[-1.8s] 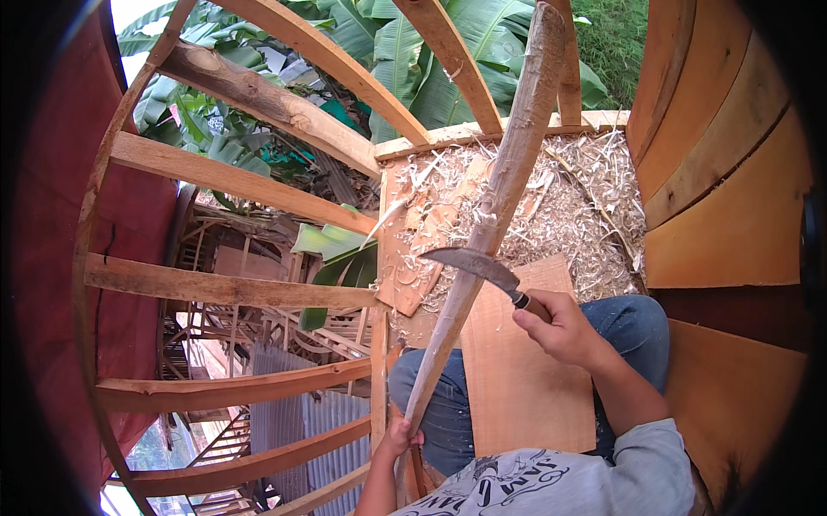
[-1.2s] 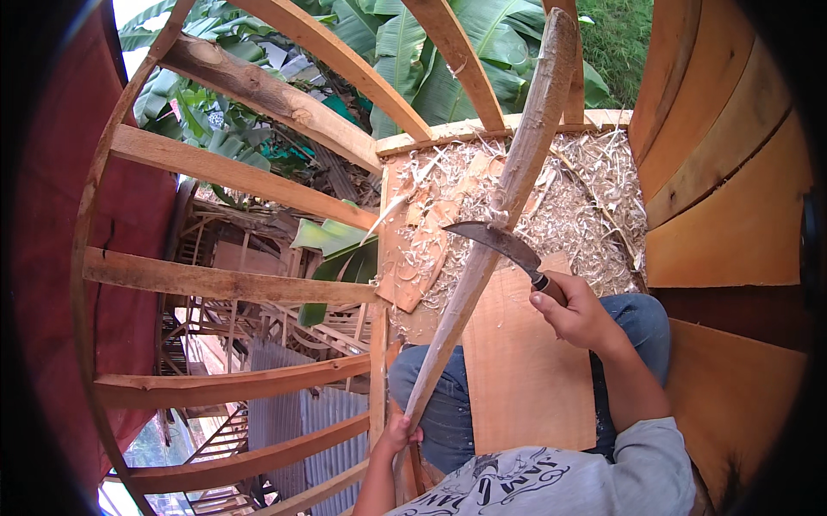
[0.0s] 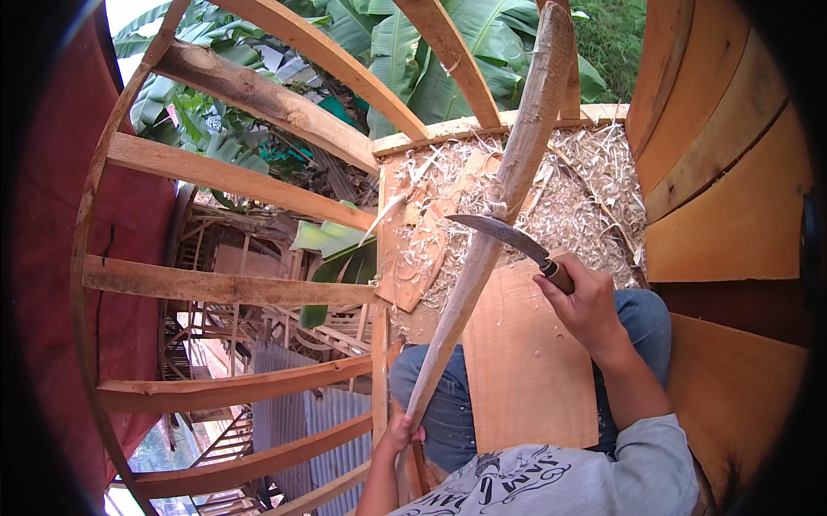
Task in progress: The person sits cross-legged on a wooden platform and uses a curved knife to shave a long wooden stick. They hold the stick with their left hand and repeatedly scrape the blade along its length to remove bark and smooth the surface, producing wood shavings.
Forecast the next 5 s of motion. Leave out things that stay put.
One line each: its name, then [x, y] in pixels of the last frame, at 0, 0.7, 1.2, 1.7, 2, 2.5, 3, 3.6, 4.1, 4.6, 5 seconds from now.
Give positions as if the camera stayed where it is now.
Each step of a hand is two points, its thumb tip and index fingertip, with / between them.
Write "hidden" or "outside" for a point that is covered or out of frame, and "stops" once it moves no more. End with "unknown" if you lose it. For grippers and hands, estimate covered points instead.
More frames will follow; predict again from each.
long wooden stick: [483, 249] [481, 247] [490, 240] [500, 244] [513, 234] [515, 230] [507, 233] [506, 235] [508, 237] [505, 234] [503, 233]
curved knife with wooden handle: [527, 246] [480, 303] [518, 242] [480, 309] [526, 236] [535, 227] [481, 319] [549, 209] [535, 226] [499, 280] [505, 260]
left hand: [402, 417]/[423, 430] [403, 416]/[422, 433] [406, 415]/[423, 432] [414, 414]/[429, 435] stops
right hand: [540, 274]/[555, 273] [516, 310]/[526, 308] [530, 290]/[535, 291] [507, 331]/[516, 326] [531, 289]/[542, 300] [542, 268]/[556, 272] [507, 339]/[525, 336] [550, 255]/[560, 259] [546, 266]/[558, 276] [521, 312]/[536, 317] [520, 298]/[536, 306]

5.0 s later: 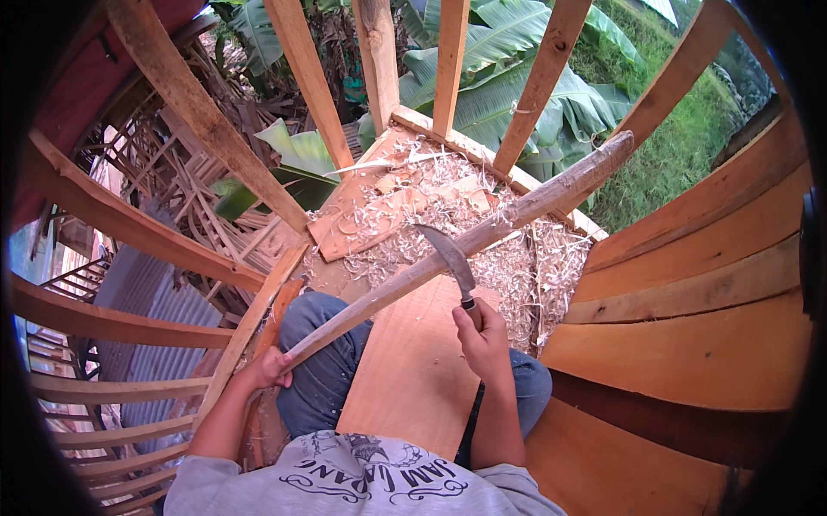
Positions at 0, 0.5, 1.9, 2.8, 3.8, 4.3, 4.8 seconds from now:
long wooden stick: [455, 252] [457, 257] [454, 265] [457, 265] [455, 260] [439, 254] [435, 252]
curved knife with wooden handle: [463, 272] [509, 259] [513, 258] [509, 262] [516, 261] [470, 278] [505, 264]
right hand: [456, 308]/[463, 323] [498, 293]/[498, 313] [497, 289]/[501, 303] [494, 296]/[500, 303] [509, 290]/[507, 313] [463, 313]/[472, 328] [494, 299]/[493, 309]

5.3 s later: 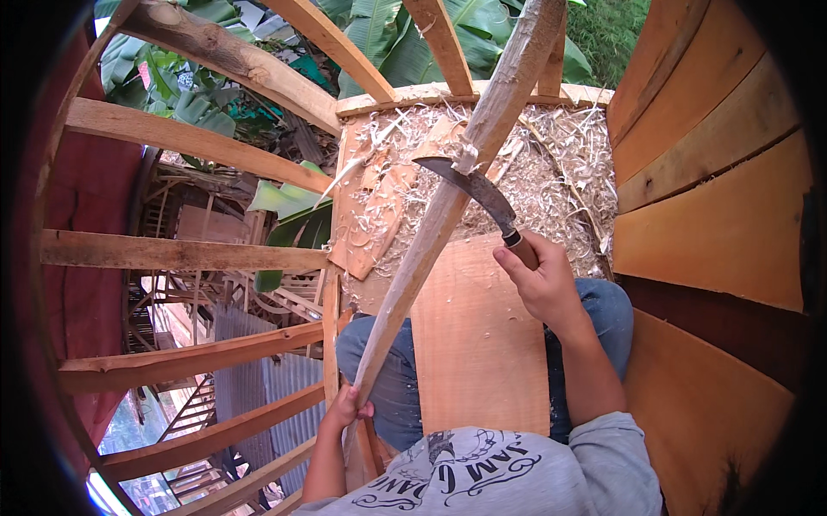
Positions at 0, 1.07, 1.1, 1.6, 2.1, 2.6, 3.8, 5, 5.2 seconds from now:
long wooden stick: [443, 213] [441, 222] [440, 222] [449, 218] [450, 219] [452, 218] [454, 224] [469, 231] [427, 213]
curved knife with wooden handle: [496, 205] [489, 208] [480, 219] [505, 202] [509, 198] [499, 205] [451, 254] [609, 148] [460, 238]
right hand: [496, 254]/[507, 261] [488, 264]/[504, 272] [483, 271]/[500, 279] [504, 248]/[513, 264] [513, 238]/[515, 266] [500, 252]/[510, 263] [499, 256]/[509, 284] [534, 226]/[530, 247] [473, 281]/[484, 304]

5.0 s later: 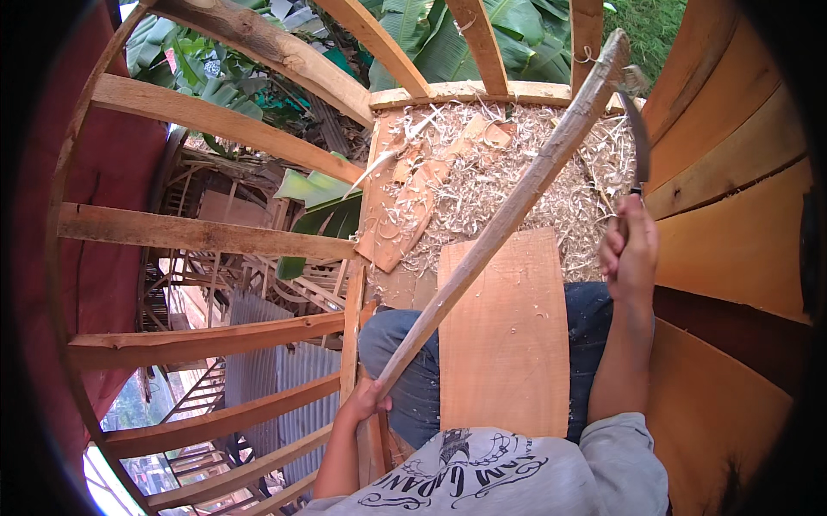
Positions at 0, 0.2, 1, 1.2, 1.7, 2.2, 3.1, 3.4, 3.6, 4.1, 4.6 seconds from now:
long wooden stick: [496, 232] [456, 212] [488, 212] [492, 210] [471, 218] [465, 250] [500, 233] [495, 229] stops
curved knife with wooden handle: [641, 159] [494, 237] [536, 193] [527, 199] [572, 210] [635, 262] [512, 214] [504, 228] [513, 204] [504, 202] [499, 202]
left hand: [372, 380]/[389, 393] [364, 382]/[388, 391] [376, 379]/[395, 391] [379, 378]/[398, 395] [383, 380]/[396, 403] [377, 398]/[389, 421] [384, 402]/[398, 418] [381, 404]/[397, 420] [377, 402]/[395, 419] [379, 408]/[396, 421] [378, 410]/[396, 422]
right hand: [567, 230]/[561, 251] [504, 281]/[513, 304] [535, 229]/[549, 237] [526, 228]/[541, 241] [555, 246]/[556, 256] [584, 288]/[578, 297] [513, 249]/[527, 257] [501, 268]/[519, 273] [515, 236]/[532, 245] [507, 230]/[524, 236] [502, 228]/[522, 236]

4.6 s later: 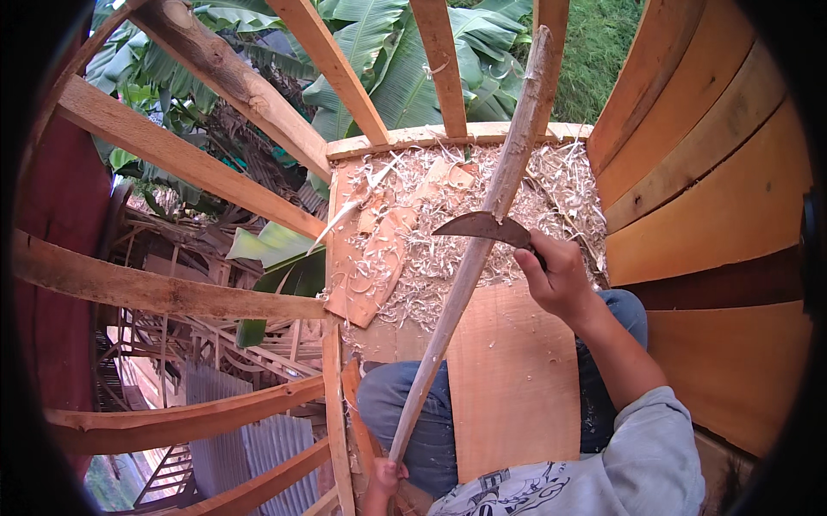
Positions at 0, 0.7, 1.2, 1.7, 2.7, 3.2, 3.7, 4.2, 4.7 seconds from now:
long wooden stick: [470, 267] [454, 262] [439, 263] [424, 261] [432, 270] [428, 271] [433, 274] [422, 274] [421, 271]
curved knife with wooden handle: [504, 230] [505, 221] [494, 224] [514, 189] [465, 275] [471, 274] [475, 281] [486, 246] [518, 191]
right hand: [512, 252]/[529, 258] [498, 275]/[510, 276] [501, 248]/[516, 254] [510, 224]/[520, 233] [485, 288]/[499, 282] [494, 273]/[505, 270] [498, 287]/[513, 283] [496, 276]/[510, 273] [526, 216]/[529, 228]

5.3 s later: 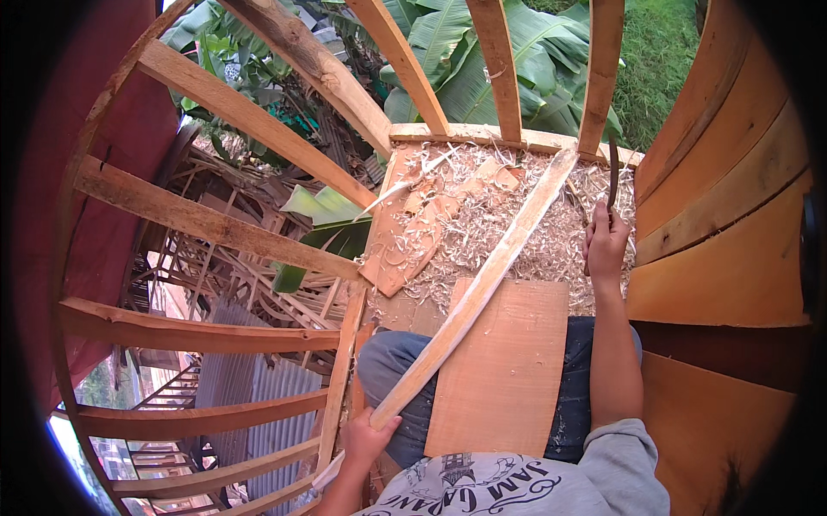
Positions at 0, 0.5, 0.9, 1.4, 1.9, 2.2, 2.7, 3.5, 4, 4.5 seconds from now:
long wooden stick: [463, 315] [428, 363] [428, 363] [428, 363] [428, 363] [428, 363] [428, 363] [458, 289] [451, 295] [466, 288]
curved knife with wooden handle: [612, 183] [577, 195] [566, 193] [574, 195] [571, 198] [542, 230] [525, 241] [506, 246] [491, 269] [536, 221]
left hand: [400, 419]/[379, 421] [420, 468]/[400, 418] unknown
right hand: [600, 202]/[591, 216] [563, 217]/[566, 228] [555, 219]/[558, 230] [560, 220]/[562, 231] [565, 224]/[572, 238] [543, 256]/[550, 265] [523, 274]/[535, 279] [511, 261]/[531, 273] [491, 279]/[525, 286] [535, 229]/[562, 252]

